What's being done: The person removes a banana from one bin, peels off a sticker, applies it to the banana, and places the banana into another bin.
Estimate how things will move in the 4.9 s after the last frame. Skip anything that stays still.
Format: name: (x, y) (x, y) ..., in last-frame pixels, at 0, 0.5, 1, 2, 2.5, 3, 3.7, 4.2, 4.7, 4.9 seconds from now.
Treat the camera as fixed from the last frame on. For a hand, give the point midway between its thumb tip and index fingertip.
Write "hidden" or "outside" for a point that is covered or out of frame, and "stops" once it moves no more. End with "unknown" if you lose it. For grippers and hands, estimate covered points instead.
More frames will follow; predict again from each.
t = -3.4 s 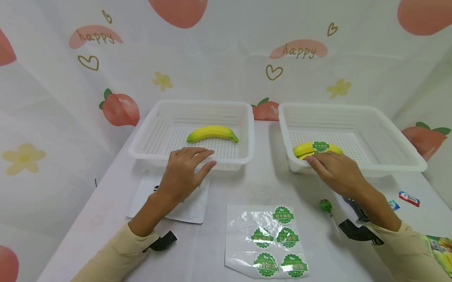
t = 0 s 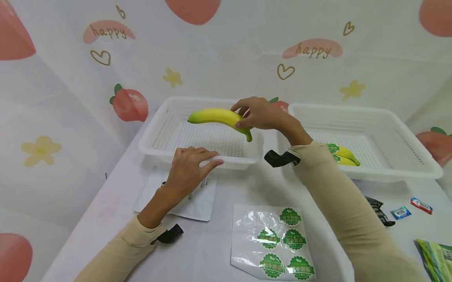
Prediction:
yellow banana: (220, 116) (253, 142) (268, 183) stops
white sheet of green stickers: (270, 242) (270, 242) (270, 242) (270, 242) (270, 243) (268, 241) (265, 239) (257, 226) (257, 225) (264, 239)
round green sticker: (290, 216) (290, 216) (290, 216) (290, 216) (290, 218) (289, 217) (288, 218) (283, 204) (280, 200) (278, 199)
left hand: (218, 160) (217, 160) (218, 160) (258, 210) (262, 221) (262, 219) (260, 222) (263, 207) (263, 209) (265, 218)
right hand: (231, 120) (268, 148) (280, 186) (277, 184) (276, 183) (277, 184) (277, 187) (280, 209) (284, 209) (285, 207)

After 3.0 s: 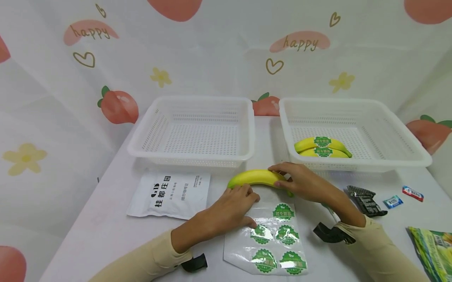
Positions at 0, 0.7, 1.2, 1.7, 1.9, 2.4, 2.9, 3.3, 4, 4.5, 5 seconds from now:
yellow banana: (261, 177) (260, 178) (259, 176) (259, 176) (259, 176) (259, 176) (259, 176) (260, 178) (260, 187) stops
white sheet of green stickers: (263, 237) (260, 235) (251, 223) (252, 222) (259, 235) (264, 238) stops
round green sticker: (283, 212) (282, 213) (276, 199) (273, 195) (272, 195) (268, 194) (262, 190) (261, 183) (259, 187) stops
left hand: (257, 215) (255, 219) (257, 204) (257, 205) (260, 214) (267, 206) (256, 190) (254, 182) (254, 187) (252, 192) (254, 188)
right hand: (270, 179) (271, 183) (274, 205) (277, 205) (278, 203) (274, 198) (266, 188) (268, 184) (265, 187) (260, 186) (257, 189)

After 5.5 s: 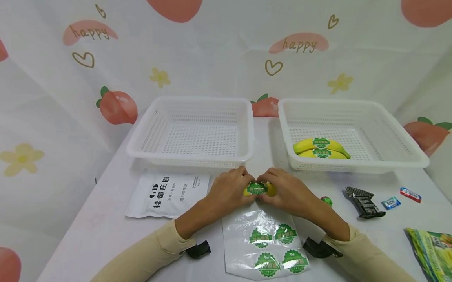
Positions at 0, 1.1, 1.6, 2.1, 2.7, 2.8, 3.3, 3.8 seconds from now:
yellow banana: (258, 189) (263, 190) (271, 192) (314, 185) (338, 110) (330, 114) (322, 128) hidden
round green sticker: (256, 189) (261, 189) (269, 191) (312, 185) (339, 110) (330, 112) (319, 126) hidden
left hand: (255, 190) (263, 188) (295, 159) stops
right hand: (256, 192) (275, 195) (283, 197) (329, 185) (357, 116) (348, 117) (338, 128) unknown

